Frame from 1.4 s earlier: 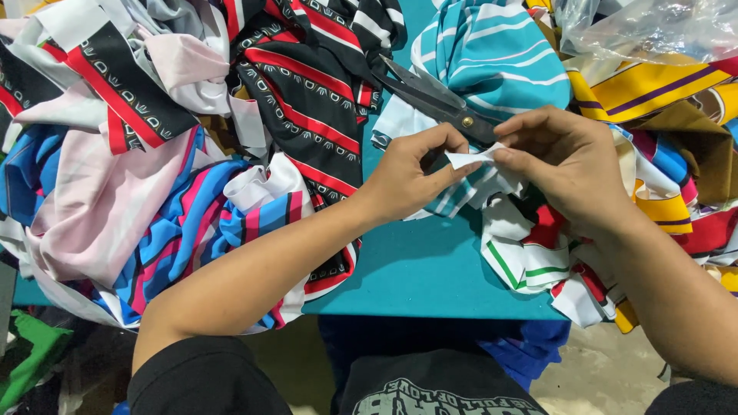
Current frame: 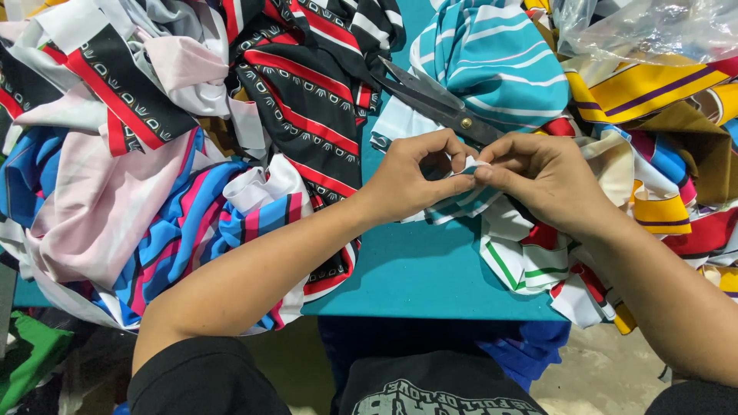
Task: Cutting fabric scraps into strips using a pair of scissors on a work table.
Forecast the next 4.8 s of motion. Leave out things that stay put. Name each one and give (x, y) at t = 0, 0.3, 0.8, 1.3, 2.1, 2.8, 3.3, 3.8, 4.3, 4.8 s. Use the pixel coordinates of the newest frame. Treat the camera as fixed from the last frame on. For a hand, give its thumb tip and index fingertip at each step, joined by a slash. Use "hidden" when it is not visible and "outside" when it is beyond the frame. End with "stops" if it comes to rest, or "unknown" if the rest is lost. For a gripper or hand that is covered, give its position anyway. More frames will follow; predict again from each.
teal and white striped fabric strip: (465, 196) (465, 194) (456, 183) (456, 184) (489, 122) (486, 100) (486, 125) (543, 128) (515, 150) (479, 146)
left hand: (473, 181)/(460, 174) (474, 180)/(468, 168) (313, 267)/(286, 170) (386, 283)/(362, 295) (413, 121)/(419, 113) (378, 98)/(367, 100) (429, 96)/(414, 64) (550, 133)/(547, 92) (513, 143)/(537, 86) (449, 154)/(454, 141)
right hand: (481, 175)/(474, 166) (483, 173)/(477, 155) (500, 146)/(500, 138) (497, 160)/(494, 147) (581, 92)/(588, 89) (609, 74)/(631, 71) (541, 121)/(539, 111) (549, 110)/(542, 123) (538, 145)/(527, 131) (524, 149)/(512, 135)

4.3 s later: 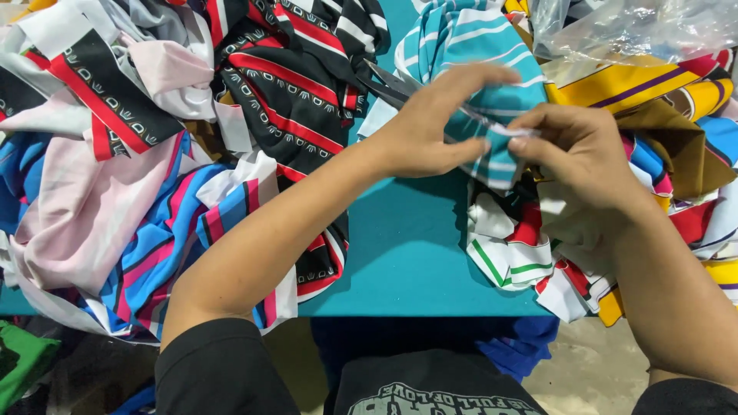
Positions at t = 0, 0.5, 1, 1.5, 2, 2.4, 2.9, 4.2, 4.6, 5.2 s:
teal and white striped fabric strip: (494, 150) (459, 147) (438, 172) (433, 156) (440, 163) (437, 171) (444, 172) (437, 168) stops
left hand: (491, 143)/(512, 88) (430, 155)/(435, 142) (415, 171)/(411, 168) (405, 151)/(398, 140) (423, 153)/(412, 147) (435, 156)/(420, 147) (417, 162)/(432, 116) (440, 181)/(440, 152) (431, 170)/(430, 166) (415, 153)/(432, 151)
right hand: (516, 145)/(506, 132) (502, 149)/(491, 136) (461, 178)/(440, 154) (467, 160)/(455, 148) (444, 165)/(439, 164) (440, 168)/(433, 166) (445, 180)/(439, 167) (447, 181)/(436, 173) (446, 172)/(436, 155) (461, 172)/(443, 163)

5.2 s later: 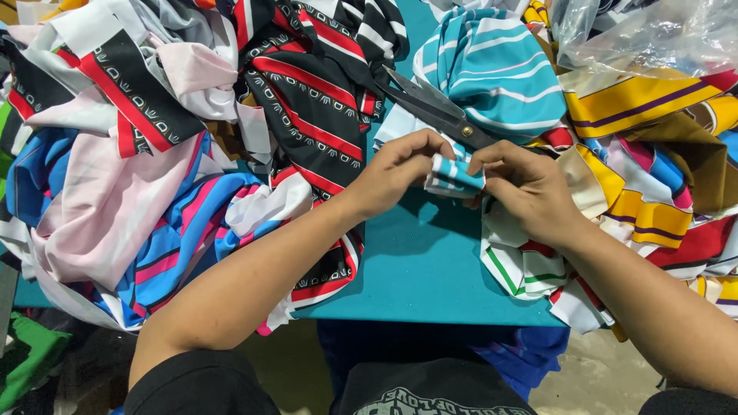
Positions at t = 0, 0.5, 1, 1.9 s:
left hand: (435, 160)/(452, 159) (452, 181)/(453, 165) (453, 186)/(456, 166) (452, 186)/(473, 159)
right hand: (480, 180)/(462, 171) (460, 213)/(458, 153) (462, 200)/(462, 190) outside

